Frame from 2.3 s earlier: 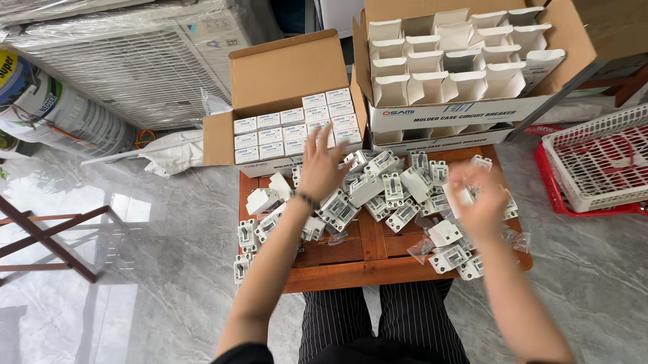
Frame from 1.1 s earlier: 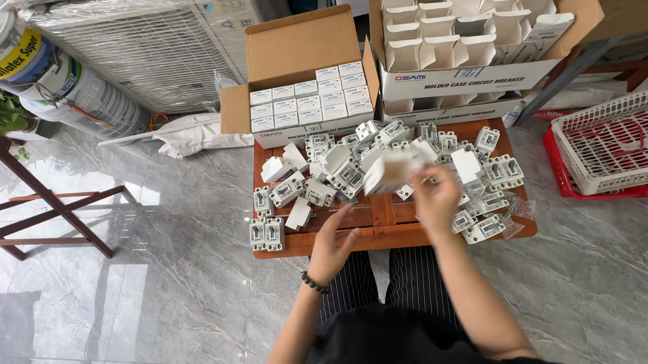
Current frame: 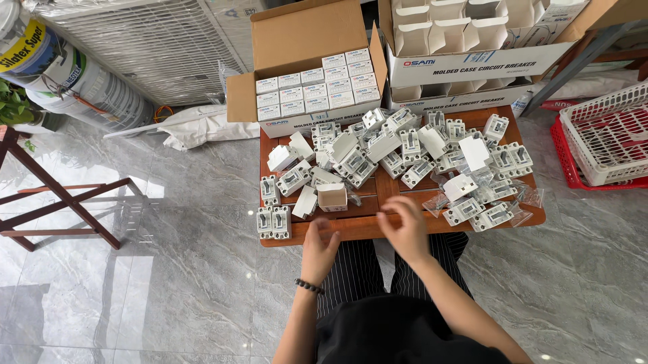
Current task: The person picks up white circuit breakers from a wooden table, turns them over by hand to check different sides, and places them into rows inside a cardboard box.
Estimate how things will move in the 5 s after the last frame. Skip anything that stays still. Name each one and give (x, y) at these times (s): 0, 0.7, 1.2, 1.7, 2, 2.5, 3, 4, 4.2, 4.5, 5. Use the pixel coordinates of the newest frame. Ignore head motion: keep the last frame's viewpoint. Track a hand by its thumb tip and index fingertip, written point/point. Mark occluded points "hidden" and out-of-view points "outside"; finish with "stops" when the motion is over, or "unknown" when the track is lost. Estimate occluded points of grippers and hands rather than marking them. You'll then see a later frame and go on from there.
white circuit breaker: (459, 187) (450, 181) (403, 204) (385, 216) (382, 217) (384, 211) (381, 217) (380, 217) (380, 222) (379, 225) (364, 209)
left hand: (338, 233)/(325, 219) (360, 241)/(356, 245) (372, 227)/(374, 224) (383, 204)/(377, 192) (390, 218)/(376, 193) (396, 223)/(369, 183) (385, 214)/(391, 211) (380, 219)/(369, 186) (366, 220)/(365, 188) (365, 230)/(364, 195) (358, 222)/(345, 200)
right hand: (378, 212)/(383, 208) (446, 187)/(466, 177) (413, 186)/(383, 181) (394, 198)/(370, 196) (390, 199)/(371, 194) (390, 190)/(374, 200) (390, 199)/(380, 204) (385, 197)/(370, 198) (384, 195)/(365, 209) (406, 185)/(363, 202) (392, 212)/(382, 189)

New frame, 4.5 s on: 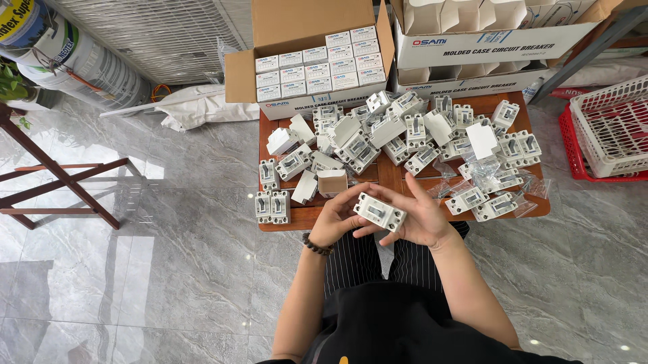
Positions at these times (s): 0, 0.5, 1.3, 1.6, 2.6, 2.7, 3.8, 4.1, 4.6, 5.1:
white circuit breaker: (380, 212) (365, 196) (369, 197) (366, 197) (365, 195) (367, 192) (360, 192) (362, 194) (369, 194) (373, 198)
left hand: (365, 217)/(365, 182) (358, 209)/(346, 186) (355, 210)/(340, 180) (355, 207)/(347, 182) (353, 205)/(344, 180) (353, 203)/(343, 181) (365, 202)/(349, 177) (367, 203)/(341, 173) (371, 205)/(346, 178) (376, 208)/(352, 178)
right hand: (409, 172)/(364, 189) (393, 200)/(384, 175) (408, 195)/(391, 177) (391, 207)/(388, 179) (391, 204)/(389, 179) (395, 198)/(388, 175) (395, 191)/(384, 176) (390, 195)/(387, 178) (387, 193)/(381, 183) (395, 193)/(377, 183)

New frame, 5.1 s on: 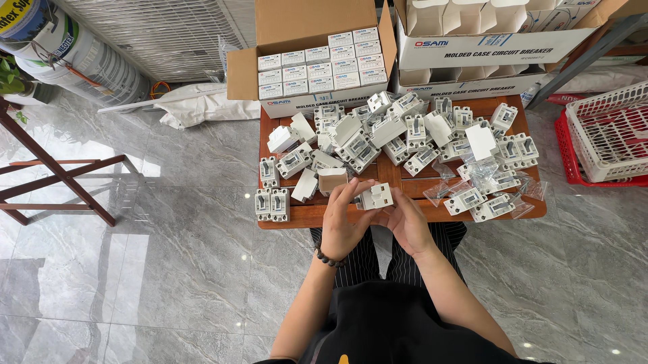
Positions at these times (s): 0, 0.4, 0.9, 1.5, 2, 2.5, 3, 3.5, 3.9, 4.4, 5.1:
white circuit breaker: (375, 197) (381, 199) (389, 196) (375, 197) (316, 178) (320, 177) (329, 178) (333, 180) stops
small clear bag of screws: (435, 193) (435, 193) (435, 193) (435, 193) (435, 193) (435, 193) (435, 193) (435, 193) (435, 193) (440, 187) (395, 201)
left hand: (378, 206)/(355, 176) (386, 210)/(366, 175) (381, 209)/(372, 180) (365, 209)/(357, 181) (316, 189)/(303, 164) (322, 191)/(316, 166) (329, 188)/(331, 167) (332, 189)/(332, 171) (349, 206)/(334, 169) (341, 202)/(334, 176) (383, 199)/(390, 191)
right hand: (396, 193)/(378, 183) (385, 195)/(368, 192) (409, 184)/(374, 192) (386, 195)/(368, 191) (353, 187)/(356, 178) (350, 181)/(343, 172) (347, 186)/(340, 163) (346, 186)/(341, 162) (377, 190)/(377, 180) (415, 200)/(422, 189) (394, 194)/(389, 163)

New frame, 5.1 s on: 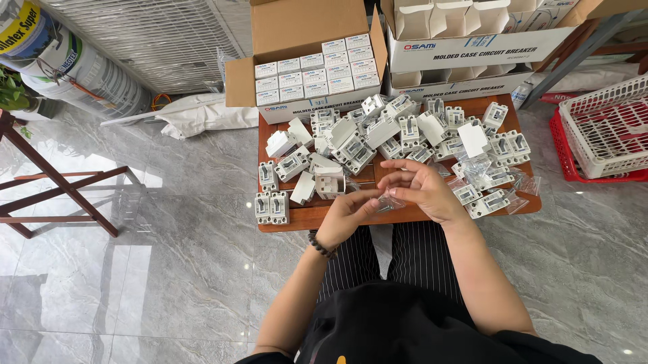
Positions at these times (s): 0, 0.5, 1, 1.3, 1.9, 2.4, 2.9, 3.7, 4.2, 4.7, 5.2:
small clear bag of screws: (388, 201) (364, 183) (373, 185) (377, 186) (380, 187) (371, 188) (379, 191) (374, 188) (380, 192) (331, 180) (332, 186)
left hand: (378, 201)/(384, 192) (362, 183)/(364, 184) (368, 186)/(366, 170) (368, 184)/(368, 184) (371, 184)/(374, 182) (370, 186)/(363, 185) (373, 191)/(371, 182) (360, 187)/(363, 183) (374, 204)/(382, 200) (330, 183)/(328, 180) (334, 189)/(328, 185)
right hand: (389, 195)/(382, 165) (371, 189)/(369, 181) (374, 195)/(381, 193) (390, 178)/(382, 178) (377, 190)/(379, 178) (372, 193)/(378, 177) (383, 184)/(390, 174) (382, 187)/(382, 178) (379, 193)/(381, 178) (361, 186)/(362, 177) (344, 192)/(342, 178)

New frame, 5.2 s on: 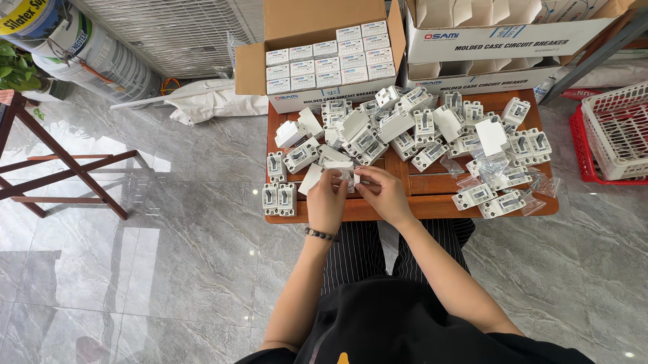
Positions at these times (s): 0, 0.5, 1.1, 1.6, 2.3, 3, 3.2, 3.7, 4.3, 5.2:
left hand: (344, 181)/(339, 177) (348, 185)/(349, 179) (348, 195)/(353, 175) (332, 193)/(334, 179) (332, 178)/(324, 158) (329, 186)/(334, 180) (329, 185)/(334, 180) (330, 183)/(335, 180) (330, 184)/(333, 182) (330, 186)/(333, 185)
right hand: (355, 184)/(353, 170) (356, 184)/(356, 171) (357, 185)/(355, 171) (355, 183)/(356, 165) (350, 177)/(354, 161) (349, 185)/(348, 173) (348, 184)/(347, 173) (349, 183)/(346, 175) (350, 184)/(346, 181) (349, 185)/(345, 182)

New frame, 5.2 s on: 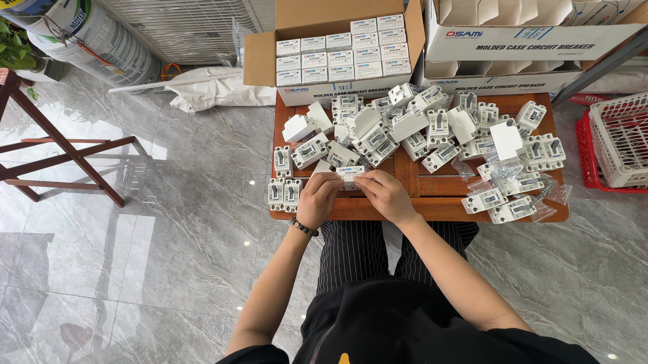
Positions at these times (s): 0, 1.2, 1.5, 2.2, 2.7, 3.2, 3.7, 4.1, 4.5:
small white product box: (350, 176) (351, 179) (354, 178) (334, 4) (343, 12) (344, 20) (338, 25) stops
small white product box: (546, 11) (546, 11) (546, 11) (546, 11) (546, 11) (546, 11) (543, 10) outside (486, 93)
left hand: (338, 182)/(342, 182) (344, 186)/(346, 185) (347, 187)/(346, 181) (324, 25)/outside (328, 24)/(342, 3) (363, 48)/(346, 28) (378, 157)/(374, 131) (357, 167)/(355, 149) (378, 178)/(382, 168)
right hand: (358, 182)/(354, 179) (359, 185)/(356, 183) (363, 189)/(359, 184) (390, 208)/(389, 199) (393, 208)/(388, 205) (406, 189)/(403, 181) (557, 10)/(569, 20) outside (521, 84)/(526, 104)

